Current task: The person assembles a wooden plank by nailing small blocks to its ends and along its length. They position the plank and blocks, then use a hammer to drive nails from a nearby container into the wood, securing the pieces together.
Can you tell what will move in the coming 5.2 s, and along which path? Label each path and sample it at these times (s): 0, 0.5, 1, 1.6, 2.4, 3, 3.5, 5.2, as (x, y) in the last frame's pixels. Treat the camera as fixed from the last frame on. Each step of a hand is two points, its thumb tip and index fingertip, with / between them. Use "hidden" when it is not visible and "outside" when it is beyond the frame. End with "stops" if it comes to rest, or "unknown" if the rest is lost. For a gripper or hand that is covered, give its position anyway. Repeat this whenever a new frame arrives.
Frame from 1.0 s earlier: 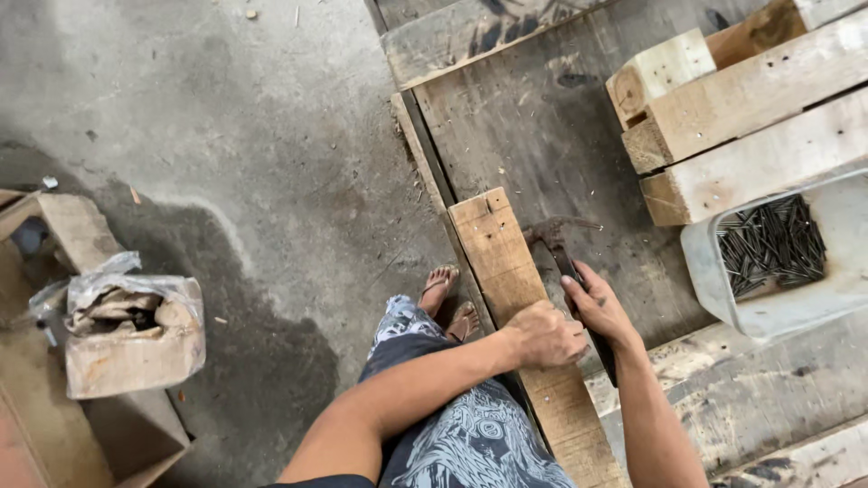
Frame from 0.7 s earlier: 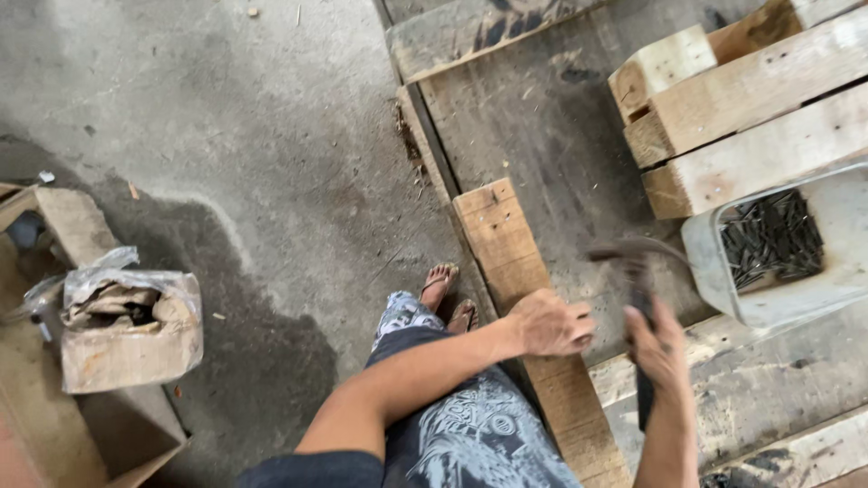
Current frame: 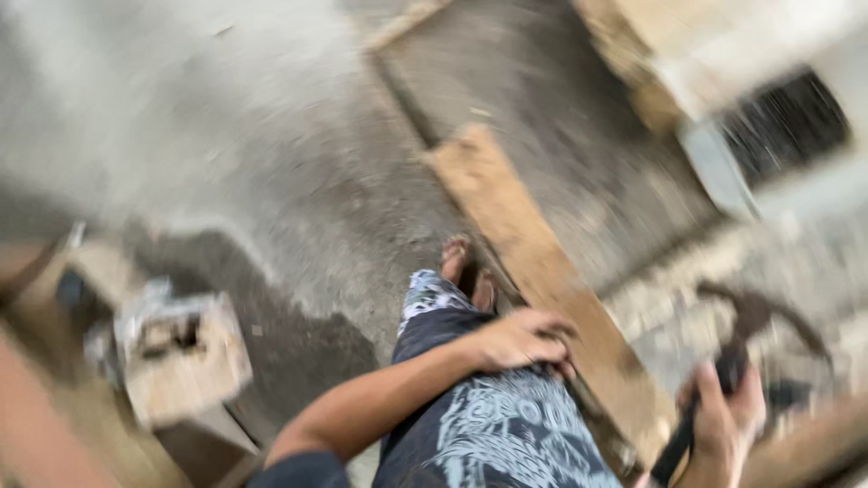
claw hammer with black handle: (730, 363) (739, 473) (675, 446) (668, 397) (738, 427) outside outside outside
steel nail: hidden (462, 317) (542, 293) (563, 291) (571, 297) (573, 306) stops
left hand: (559, 349)/(576, 338) (466, 295)/(478, 281) (531, 305)/(533, 314) (572, 303)/(574, 293) (560, 298)/(577, 297) (577, 237)/(577, 229) (581, 256)/(556, 252) (584, 253)/(561, 251)
right hand: (703, 363)/(714, 365) (731, 461)/(749, 456) (663, 451)/(684, 441) (644, 412)/(671, 390) (693, 434)/(729, 423) outside/(798, 484) outside outside

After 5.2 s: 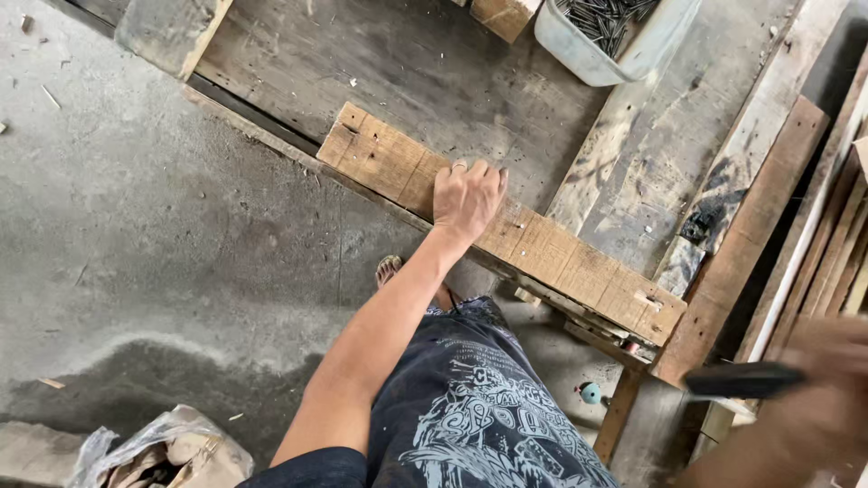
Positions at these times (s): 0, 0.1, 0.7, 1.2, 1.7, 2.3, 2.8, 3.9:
claw hammer with black handle: (773, 380) (776, 347) (742, 341) (779, 355) (663, 243) (617, 236) stops
brown wooden plank: (502, 226) (502, 226) (502, 226) (502, 226) (502, 226) (524, 236) (478, 219) outside
left hand: (505, 174)/(484, 182) (505, 174)/(484, 183) (508, 174)/(486, 183) (508, 175)/(487, 184) (498, 182)/(486, 178) (482, 202)/(459, 177) (478, 199)/(439, 180) outside
right hand: (814, 354)/(802, 319) (763, 341)/(775, 317) (691, 332)/(703, 324) (641, 297)/(649, 294) (639, 273)/(657, 278) (586, 249)/(600, 228) (540, 241)/(557, 239) (474, 172)/(487, 166)

